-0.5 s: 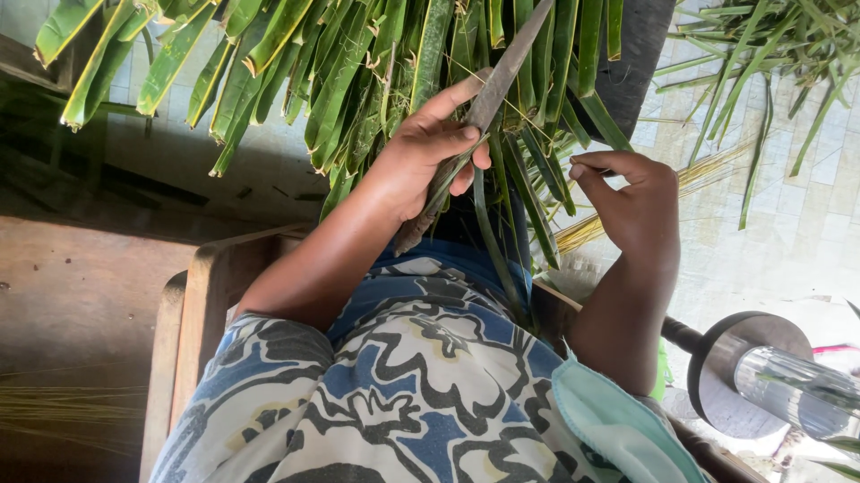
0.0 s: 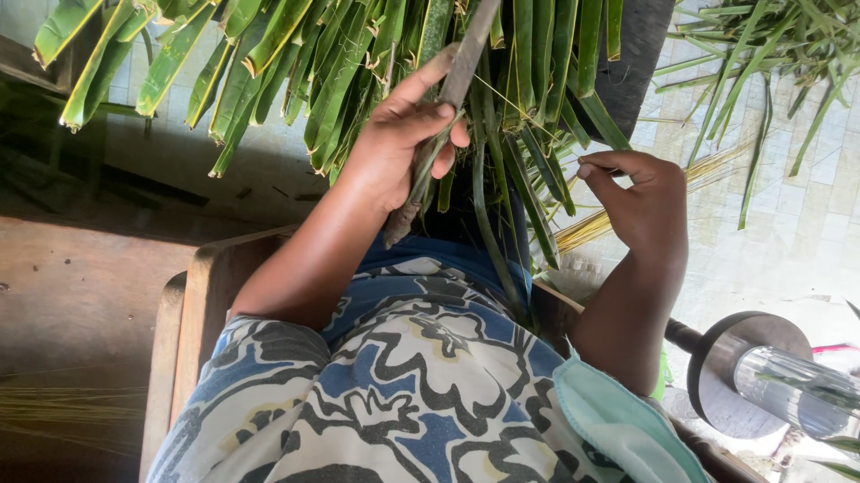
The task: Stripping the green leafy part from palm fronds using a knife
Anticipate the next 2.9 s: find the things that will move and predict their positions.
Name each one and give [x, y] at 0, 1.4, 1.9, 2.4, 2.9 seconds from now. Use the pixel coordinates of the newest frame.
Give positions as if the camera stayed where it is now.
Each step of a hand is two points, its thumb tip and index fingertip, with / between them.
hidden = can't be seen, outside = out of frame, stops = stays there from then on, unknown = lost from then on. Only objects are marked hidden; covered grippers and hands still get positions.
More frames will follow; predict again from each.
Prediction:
thin palm leaf midrib: [524, 117] [519, 109] [520, 104] [529, 89] [521, 105]
left hand: [450, 114]/[452, 52] [471, 128]/[477, 67] [450, 113]/[453, 48] [432, 100]/[428, 33] [478, 135]/[490, 72]

